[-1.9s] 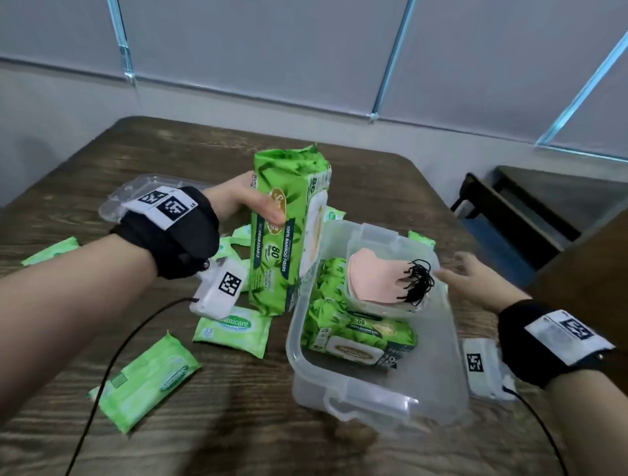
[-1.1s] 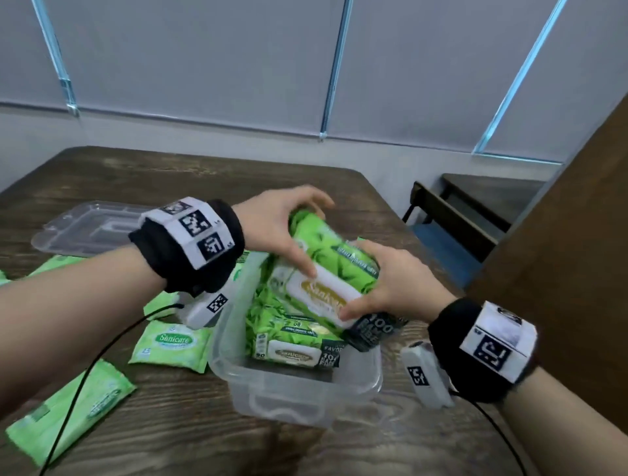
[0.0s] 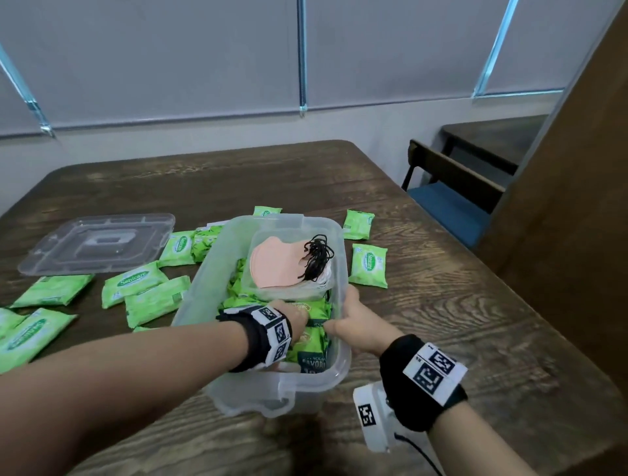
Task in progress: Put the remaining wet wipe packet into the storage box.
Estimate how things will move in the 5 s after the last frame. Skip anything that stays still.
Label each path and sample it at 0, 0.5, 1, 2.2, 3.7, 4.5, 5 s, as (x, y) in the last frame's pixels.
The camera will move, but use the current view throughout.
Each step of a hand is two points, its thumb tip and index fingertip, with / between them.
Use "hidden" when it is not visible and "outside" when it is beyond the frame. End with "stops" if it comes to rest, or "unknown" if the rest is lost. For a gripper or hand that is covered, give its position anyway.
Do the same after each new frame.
large green wet wipe pack: (302, 348) (302, 346) (254, 294) stops
large green wet wipe pack: (208, 241) (208, 241) (208, 241) (216, 242) (164, 208) (268, 273) (293, 305)
clear plastic storage box: (270, 314) (272, 312) (273, 301) (283, 291) (237, 320) (237, 320) (270, 289)
left hand: (293, 327)/(291, 323) (274, 372)/(276, 339) (281, 281)/(290, 274) (201, 253)/(192, 260) (105, 129)/(74, 138) (253, 313)/(256, 234) (264, 316)/(275, 287)
right hand: (324, 323)/(337, 294) (328, 319)/(329, 283) (332, 312)/(329, 276) (331, 287)/(327, 248) (197, 257)/(208, 200) (287, 253)/(316, 214) (329, 305)/(339, 257)

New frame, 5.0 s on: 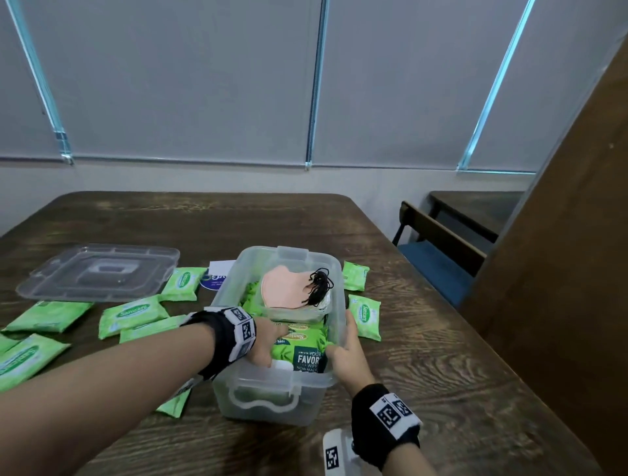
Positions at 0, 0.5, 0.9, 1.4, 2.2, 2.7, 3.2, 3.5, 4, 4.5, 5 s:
large green wet wipe pack: (294, 350) (287, 352) (291, 353) (295, 355) (271, 362) (272, 361) (273, 364) (272, 366) stops
small green wet wipe packet: (52, 447) (52, 447) (52, 447) (52, 447) (52, 447) (52, 447) (52, 447) (52, 447) (58, 451) (38, 367) (45, 355)
small green wet wipe packet: (175, 403) (175, 403) (175, 403) (175, 403) (175, 403) (175, 403) (175, 403) (175, 403) (175, 403) (164, 395) (155, 388)
left hand: (268, 360)/(279, 331) (273, 376)/(282, 330) (286, 356)/(286, 349) (285, 369)/(288, 364) (237, 347)/(236, 342) (262, 358)/(261, 356) (264, 328)/(255, 342) (217, 356)/(218, 360) outside/(78, 395) (73, 328)/(82, 341) (75, 350)/(74, 343)
right hand: (331, 354)/(342, 308) (329, 353)/(340, 306) (329, 352)/(341, 306) (331, 352)/(338, 308) (289, 402)/(297, 389) (288, 398)/(290, 383) (286, 397)/(282, 383) (236, 385)/(229, 356) (140, 399)/(130, 399) (78, 366)/(72, 371) (146, 395)/(173, 359)

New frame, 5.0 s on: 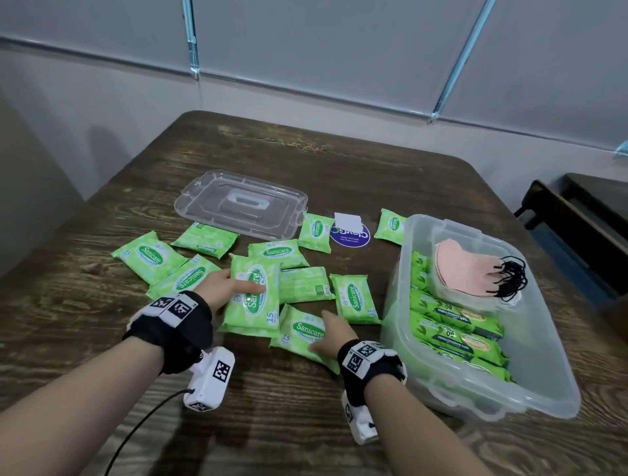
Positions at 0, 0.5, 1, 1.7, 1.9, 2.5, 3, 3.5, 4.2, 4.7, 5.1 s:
clear plastic storage box: (474, 316) (474, 316) (474, 316) (453, 320) (454, 317) (449, 316) (455, 316) (460, 317) (464, 308) (460, 314) (459, 316)
small green wet wipe packet: (253, 294) (270, 325) (391, 237) (446, 226) (438, 219) (430, 244) (422, 242) (411, 248) stops
small green wet wipe packet: (307, 336) (279, 303) (390, 219) (451, 230) (445, 225) (445, 249) (439, 248) (442, 239) stops
small green wet wipe packet: (355, 298) (355, 298) (355, 298) (355, 298) (355, 298) (355, 298) (355, 298) (355, 298) (355, 298) (356, 268) (434, 227)
left hand: (269, 292)/(259, 282) (274, 336)/(283, 295) (384, 261)/(357, 233) (435, 242)/(426, 242) (430, 235)/(414, 223) (430, 269)/(423, 224) (422, 265)/(423, 229) (404, 231)/(398, 230) (355, 303)/(350, 270) (366, 260)/(342, 236) (447, 231)/(409, 219)
right hand: (307, 343)/(323, 312) (304, 319)/(294, 300) (412, 228)/(403, 188) (522, 342)/(512, 304) (526, 341)/(514, 299) (521, 338)/(510, 298) (525, 338)/(508, 298) (533, 342)/(509, 296) (531, 352)/(513, 291) (527, 348)/(505, 295) (525, 346)/(507, 293)

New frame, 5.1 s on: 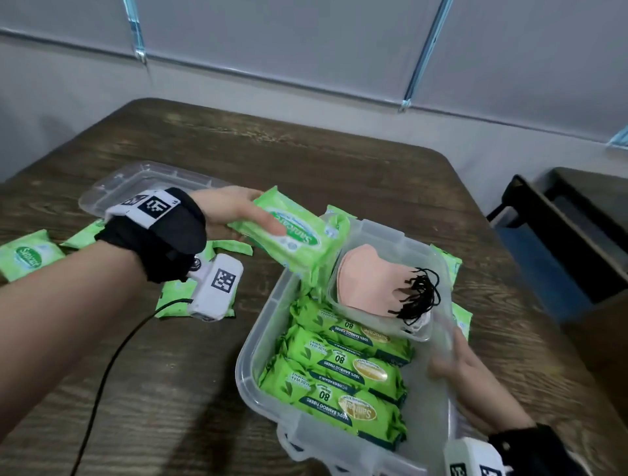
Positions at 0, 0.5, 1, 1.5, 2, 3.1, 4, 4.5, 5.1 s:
clear plastic storage box: (353, 339) (351, 336) (354, 343) (355, 347) (348, 331) (344, 330) (338, 330) (341, 329) (342, 325)
small green wet wipe packet: (289, 233) (287, 320) (299, 315) stops
small green wet wipe packet: (186, 298) (186, 298) (186, 298) (223, 294) hidden (239, 405) (302, 369) (291, 340) (283, 333)
left hand: (293, 240)/(291, 220) (318, 296)/(313, 263) (237, 271)/(234, 251) (225, 310)/(225, 266) (244, 178)/(293, 219) (237, 303)/(261, 251) (344, 347)/(333, 275) (302, 347)/(337, 298) (334, 287)/(312, 238)

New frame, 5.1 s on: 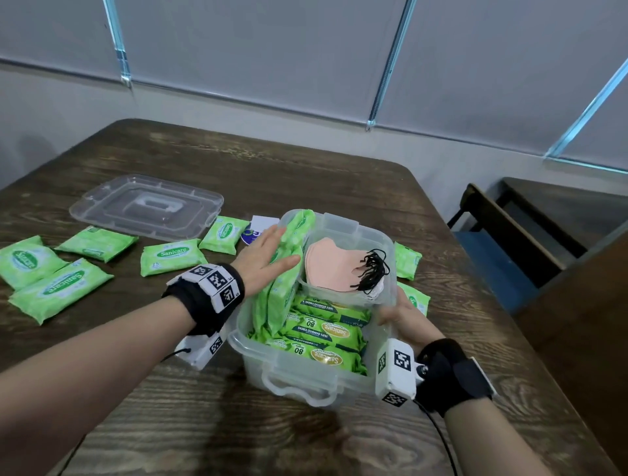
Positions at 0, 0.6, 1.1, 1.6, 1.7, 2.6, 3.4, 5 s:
clear plastic storage box: (316, 306) (292, 266) stops
small green wet wipe packet: (264, 297) (248, 246) stops
small green wet wipe packet: (172, 256) (172, 256) (172, 256) (195, 246) (189, 249) (187, 236) (335, 246) (347, 255)
small green wet wipe packet: (415, 298) (415, 298) (407, 304) (403, 297) (397, 290) (407, 257) (368, 227) (347, 247)
left hand: (304, 260)/(287, 227) (265, 214)/(260, 197) (266, 210)/(260, 197) (185, 241)/(181, 234) (169, 257)/(167, 249) (202, 241)/(186, 228) (352, 259)/(363, 209) (333, 286)/(367, 226)
right hand: (379, 326)/(366, 284) (343, 273)/(341, 248) (389, 303)/(413, 318) (394, 304)/(404, 308) (393, 300)/(399, 297) (415, 256)/(425, 247) (391, 213)/(371, 214) (400, 277)/(402, 280)

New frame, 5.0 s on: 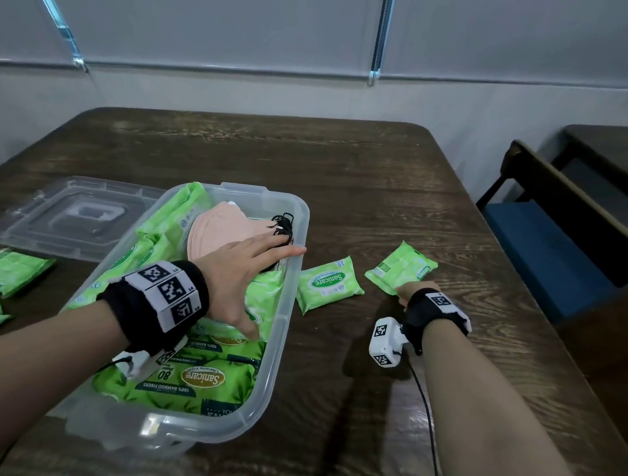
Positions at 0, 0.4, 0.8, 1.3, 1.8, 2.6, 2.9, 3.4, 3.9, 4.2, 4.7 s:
clear plastic storage box: (191, 314) (191, 314) (191, 314) (191, 314) (191, 314) (191, 314) (191, 314) (191, 314) (198, 324) (210, 317) (207, 320)
small green wet wipe packet: (261, 299) (260, 299) (216, 329) (216, 329) (216, 329) (216, 329) (216, 329) hidden hidden hidden hidden
small green wet wipe packet: (270, 281) (269, 281) (234, 298) (234, 298) (234, 298) hidden hidden hidden hidden hidden hidden
small green wet wipe packet: (401, 268) (393, 266) (372, 287) (284, 271) (279, 253) (226, 302) (230, 305) (209, 338) (209, 338) hidden hidden
small green wet wipe packet: (329, 284) (329, 284) (329, 284) (329, 284) (329, 284) (338, 298) (358, 302) (297, 303) (176, 317) (211, 341) (199, 348)
left hand: (256, 339)/(305, 243) (257, 337)/(304, 243) (321, 287)/(318, 229) (304, 260)/(285, 250) (292, 285)/(295, 241) (223, 325)/(236, 297) (218, 324)/(245, 272) (266, 247)/(245, 269) (174, 320)/(192, 284) (215, 343)/(233, 294) (181, 346)/(144, 266)
right hand: (396, 290)/(401, 292) (393, 279)/(394, 282) (390, 248)/(405, 250) (331, 251)/(365, 228) (303, 253)/(297, 231) (329, 319)/(352, 283) (345, 300)/(346, 293) (265, 270)/(288, 269) (260, 323)/(281, 299) (247, 335)/(288, 281) (263, 339)/(280, 272)

